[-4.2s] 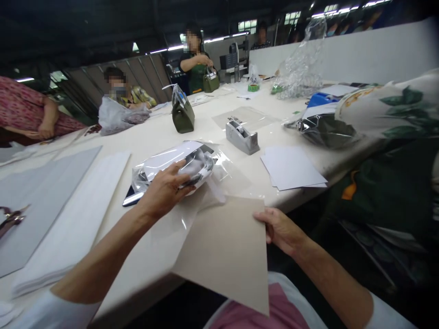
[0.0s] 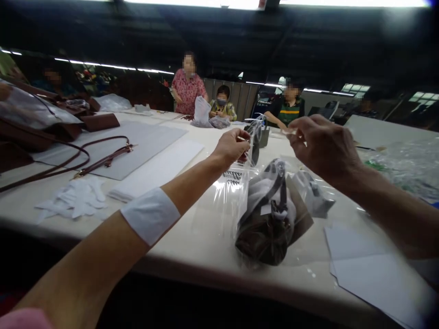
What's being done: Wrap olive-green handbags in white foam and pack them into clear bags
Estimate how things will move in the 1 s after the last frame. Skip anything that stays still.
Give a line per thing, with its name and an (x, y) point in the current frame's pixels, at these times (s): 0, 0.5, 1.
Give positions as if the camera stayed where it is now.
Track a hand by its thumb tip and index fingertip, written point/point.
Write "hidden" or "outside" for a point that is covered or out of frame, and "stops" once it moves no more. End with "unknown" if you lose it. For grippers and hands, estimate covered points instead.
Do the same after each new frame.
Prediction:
olive-green handbag wrapped in foam: (266, 222) (270, 223) (257, 222)
clear plastic bag: (264, 203) (263, 207) (258, 213)
brown cardboard sheet: (299, 215) (306, 226) (296, 226)
left hand: (249, 148)/(251, 140) (245, 146)/(246, 143) (262, 156)/(264, 155)
right hand: (286, 142)/(285, 136) (283, 171)/(287, 172) (280, 171)/(281, 173)

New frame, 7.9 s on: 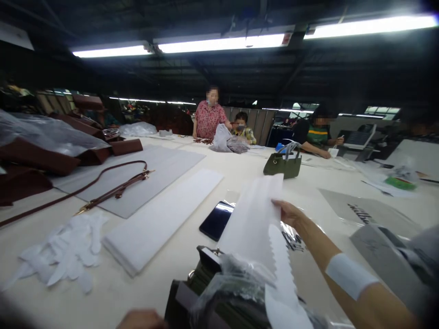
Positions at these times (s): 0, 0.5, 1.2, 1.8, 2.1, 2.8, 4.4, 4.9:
olive-green handbag: (219, 302) (219, 302) (219, 302) (219, 302) (219, 302) outside (237, 316) (247, 297)
white foam sheet: (252, 219) (247, 188) (294, 218) (252, 270) (254, 292) outside outside (256, 273)
right hand: (270, 202)/(271, 203) (253, 207)/(243, 200) (294, 214)/(279, 209) (279, 259)/(261, 265) (294, 275)/(275, 238) outside (282, 319)/(310, 288) (277, 263)/(289, 242)

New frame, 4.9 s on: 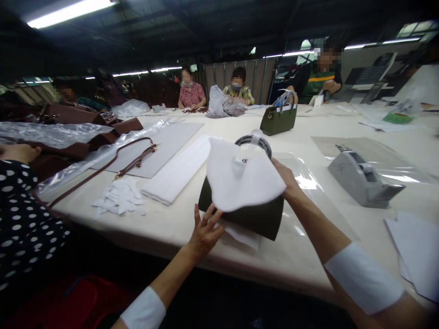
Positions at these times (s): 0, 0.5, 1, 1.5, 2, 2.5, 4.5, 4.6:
olive-green handbag: (244, 208) (268, 215) (276, 203) (269, 205) (269, 209) stops
white foam sheet: (241, 181) (270, 157) (279, 153) (298, 171) (283, 202) (283, 205) (273, 206) (271, 209)
left hand: (220, 225)/(224, 229) (260, 234)/(262, 236) (266, 218)/(269, 217) (322, 173)/(311, 176) (294, 235)/(302, 232) (293, 240)/(307, 237) (273, 243)/(291, 245) (271, 246)/(291, 245)
right hand: (254, 173)/(265, 164) (277, 180)/(282, 179) (296, 244)/(291, 225) (296, 237)/(292, 221) (300, 238)/(299, 225) (305, 229)/(308, 233) (393, 190)/(390, 194) unknown

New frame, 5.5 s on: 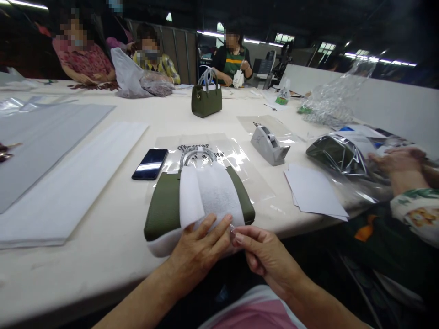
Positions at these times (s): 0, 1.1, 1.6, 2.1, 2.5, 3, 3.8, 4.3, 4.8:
white foam sheet: (208, 196) (212, 188) (210, 187) (202, 194) (210, 196) (209, 199) (207, 204) (204, 203) (203, 194)
left hand: (223, 245)/(231, 234) (167, 210)/(186, 196) (182, 169)/(187, 165) (185, 191)/(186, 185) (148, 245)/(147, 227) (166, 241)/(158, 238) (155, 241)/(151, 235) (148, 245)/(151, 220) (153, 258)/(156, 250)
right hand: (236, 235)/(234, 234) (186, 241)/(194, 199) unknown

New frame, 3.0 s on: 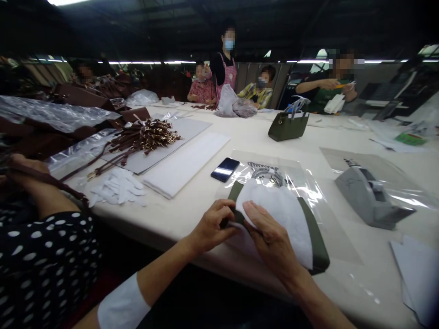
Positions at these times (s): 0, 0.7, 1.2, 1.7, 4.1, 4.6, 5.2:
white foam sheet: (278, 218) (274, 221) (272, 219) (272, 211) hidden hidden (271, 217)
piece of clear tape: hidden hidden hidden hidden (413, 202) (416, 218) (394, 221)
left hand: (238, 231)/(233, 225) (230, 226)/(228, 220) (225, 226)/(231, 210) (228, 237)/(229, 233) unknown
right hand: (252, 225)/(243, 206) (249, 240)/(233, 228) (248, 242)/(231, 231) (238, 251)/(229, 235) (418, 188)/(415, 191) (424, 213)/(421, 218) (393, 221)/(392, 226)

